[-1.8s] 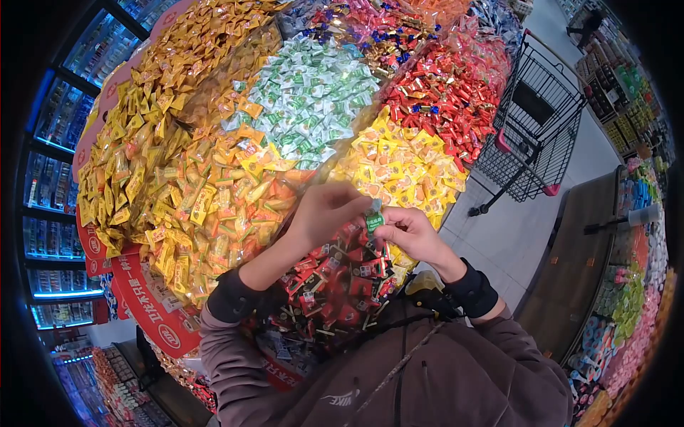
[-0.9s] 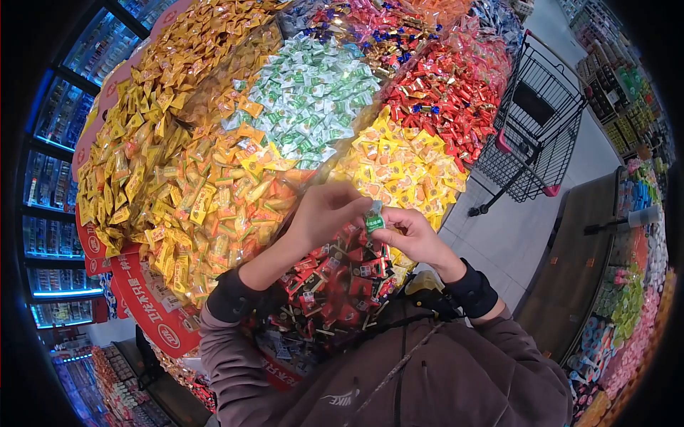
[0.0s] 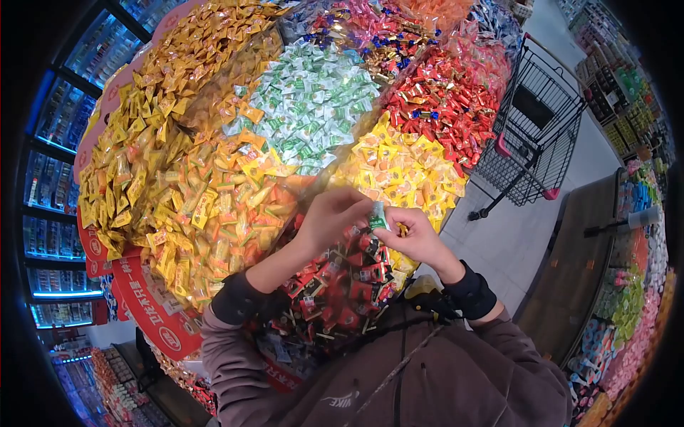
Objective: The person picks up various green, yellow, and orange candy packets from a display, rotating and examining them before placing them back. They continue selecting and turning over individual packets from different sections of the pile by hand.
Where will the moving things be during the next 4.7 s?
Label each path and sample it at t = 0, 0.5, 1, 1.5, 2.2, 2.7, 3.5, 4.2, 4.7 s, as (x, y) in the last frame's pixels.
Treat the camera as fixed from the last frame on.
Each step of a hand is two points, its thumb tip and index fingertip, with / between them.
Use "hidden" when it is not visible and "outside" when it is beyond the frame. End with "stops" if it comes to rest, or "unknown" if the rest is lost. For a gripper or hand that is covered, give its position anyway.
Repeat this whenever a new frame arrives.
green candy packet: (378, 217) (377, 207) (282, 88) hidden hidden hidden hidden hidden hidden
orange candy packet: (251, 113) (251, 113) (247, 110) (243, 108) (372, 190) (383, 212) stops
left hand: (369, 206)/(369, 208) (381, 214)/(375, 209) (289, 92)/(279, 81) (247, 121)/(247, 106) (356, 180)/(371, 174) (376, 220)/(379, 203) (368, 218)/(368, 216) (380, 229)/(377, 227) (374, 218)/(372, 216)
right hand: (376, 234)/(396, 235) (381, 225)/(400, 229) (388, 221)/(391, 226) (389, 221)/(392, 225) (395, 218)/(389, 222) (388, 222)/(383, 229) (381, 235)/(384, 242) (389, 217)/(389, 207) (386, 227)/(391, 225)

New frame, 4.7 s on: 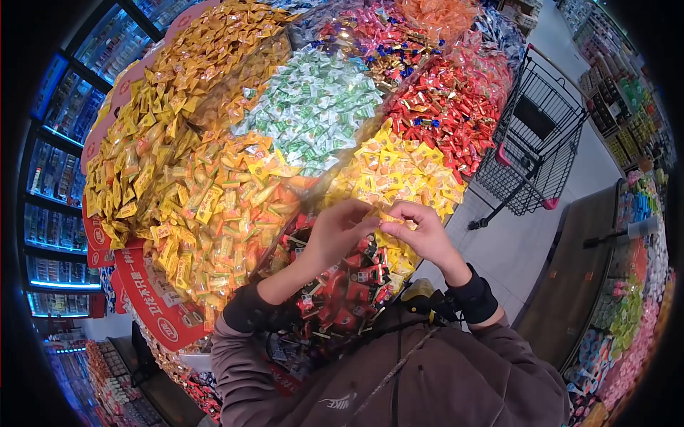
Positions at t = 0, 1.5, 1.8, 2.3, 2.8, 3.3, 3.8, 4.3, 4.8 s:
orange candy packet: (382, 217) (278, 42) (172, 31) hidden hidden hidden hidden hidden hidden
left hand: (372, 218)/(371, 217) (271, 49)/(265, 44) (187, 37)/(180, 36) (246, 68)/(246, 67) (246, 100)/(248, 95) (273, 84)/(268, 72) (297, 85)/(297, 97) (264, 69)/(257, 69) (262, 92)/(262, 88)
right hand: (384, 227)/(389, 225) (395, 202)/(395, 207) (386, 213)/(384, 214) (377, 206)/(377, 209) (381, 211)/(380, 213) (383, 221)/(381, 222) stops

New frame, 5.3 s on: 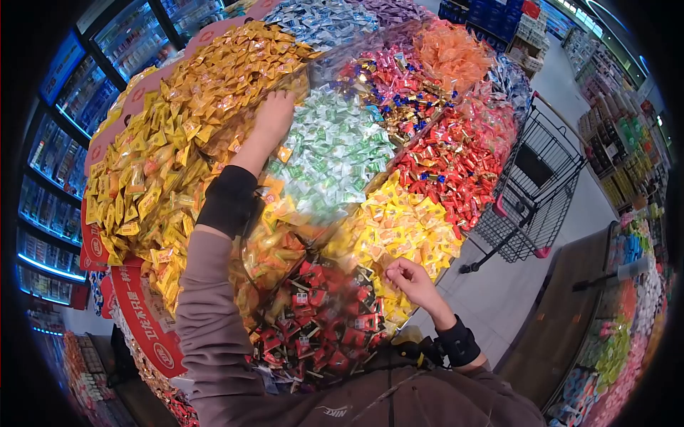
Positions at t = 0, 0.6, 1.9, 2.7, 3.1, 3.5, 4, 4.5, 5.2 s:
yellow-orange candy packet: hidden (325, 104) (398, 277) (381, 293) (388, 274) (388, 269) (391, 273) (390, 270) (392, 276)
left hand: (285, 111)/(288, 102) (319, 116)/(314, 117) (371, 271)/(378, 265) (380, 303)/(380, 289) (377, 276)/(381, 267) (372, 277)/(373, 267) (376, 282)/(382, 266) (376, 278)/(382, 262) (375, 287)/(379, 268)
right hand: (389, 274)/(387, 275) (399, 269)/(398, 271) (420, 276)/(404, 288) (389, 298)/(389, 294) (416, 272)/(400, 268) (408, 277)/(398, 269) (404, 278)/(396, 264) (404, 276)/(397, 261) (398, 282)/(394, 268)

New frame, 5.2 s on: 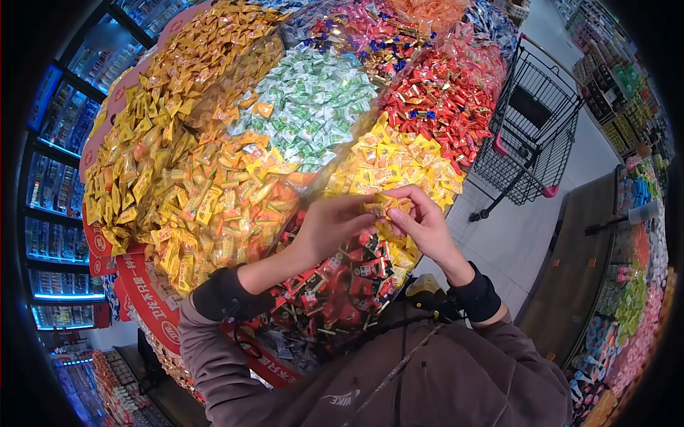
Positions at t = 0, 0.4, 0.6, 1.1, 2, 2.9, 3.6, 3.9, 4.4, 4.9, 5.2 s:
yellow-orange candy packet: (386, 205) (384, 206) (384, 206) (392, 204) (176, 44) hidden hidden hidden hidden hidden hidden
orange candy packet: (248, 101) (248, 101) (248, 101) (248, 101) (248, 101) (248, 99) (289, 105) (381, 206) (388, 214) (392, 204) (399, 201)
left hand: (369, 219)/(372, 200) (367, 222)/(370, 203) (368, 222)/(370, 203) (375, 221)/(388, 197) (178, 45)/(176, 39) (246, 104)/(251, 97) (287, 96)/(284, 100) (368, 195)/(368, 199) (369, 217)/(370, 218) (346, 196)/(372, 198) (358, 206)/(375, 196)
right hand: (392, 210)/(386, 196) (390, 210)/(383, 198) (390, 210)/(384, 199) (391, 209)/(389, 193) (393, 196)/(386, 184) (381, 204)/(373, 197) (390, 207)/(382, 199) (386, 225)/(382, 214) (396, 224)/(393, 229) (408, 208)/(402, 212) (414, 202)/(407, 206)

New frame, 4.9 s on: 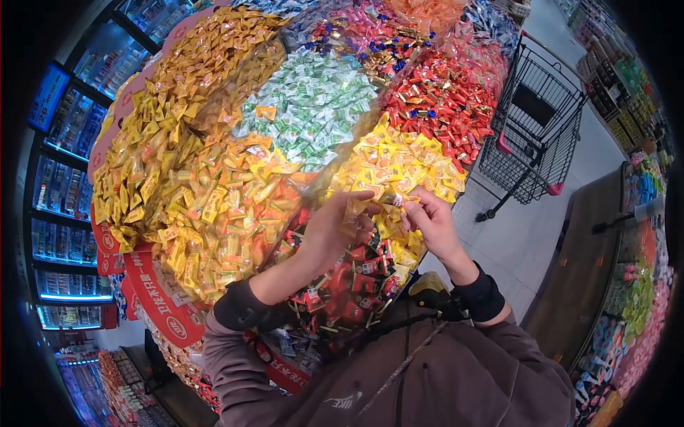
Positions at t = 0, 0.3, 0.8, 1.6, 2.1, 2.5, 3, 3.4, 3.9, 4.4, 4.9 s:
orange candy packet: (389, 200) (396, 197) (395, 202) (383, 212) (386, 217) (386, 218) (384, 217) (386, 215) (384, 205) (380, 198) (222, 38)
left hand: (344, 192)/(370, 195) (355, 201)/(372, 192) (370, 217)/(373, 197) (371, 222)/(373, 203) (368, 217)/(377, 206) (366, 216)/(377, 209) (367, 217)/(375, 211) (373, 224)/(374, 207) (369, 225)/(372, 207) (372, 223)/(387, 194) (225, 47)/(223, 39)
right hand: (405, 204)/(399, 208) (411, 198)/(404, 202) (411, 206)/(404, 207) (398, 212)/(396, 202) (390, 221)/(388, 211) (391, 221)/(390, 215) (390, 221)/(389, 215) (388, 218)/(388, 212) (395, 211)/(383, 195) (392, 201)/(387, 194) (391, 177)/(380, 177)

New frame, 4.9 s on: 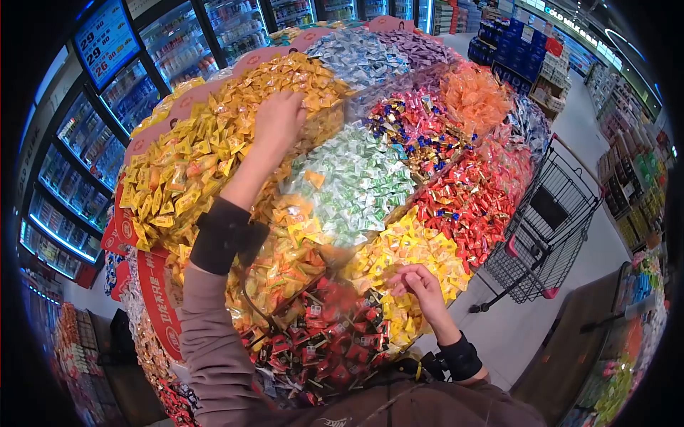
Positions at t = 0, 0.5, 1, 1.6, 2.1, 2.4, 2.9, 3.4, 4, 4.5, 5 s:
orange candy packet: (302, 101) (249, 75) hidden hidden hidden hidden hidden hidden hidden hidden hidden
orange candy packet with white label: hidden hidden hidden (280, 164) (374, 211) (421, 289) (413, 294) (409, 290) (405, 296) stops
left hand: (302, 110)/(302, 101) (257, 79)/(247, 67) (278, 169)/(286, 160) (281, 166)/(284, 164) (363, 211)/(363, 206) (409, 289)/(409, 282) (402, 298)/(403, 287) (392, 295)/(398, 287) (388, 299)/(395, 292) (383, 303)/(399, 299) (391, 310)/(397, 288)
right hand: (410, 274)/(401, 271) (422, 260)/(414, 260) (406, 271)/(398, 272) (416, 278)/(408, 278) (418, 286)/(411, 285) (436, 291)/(423, 290) (412, 304)/(422, 304) (418, 295)/(419, 285) (416, 296)/(412, 290) (409, 304)/(403, 303) (412, 301)/(414, 300)

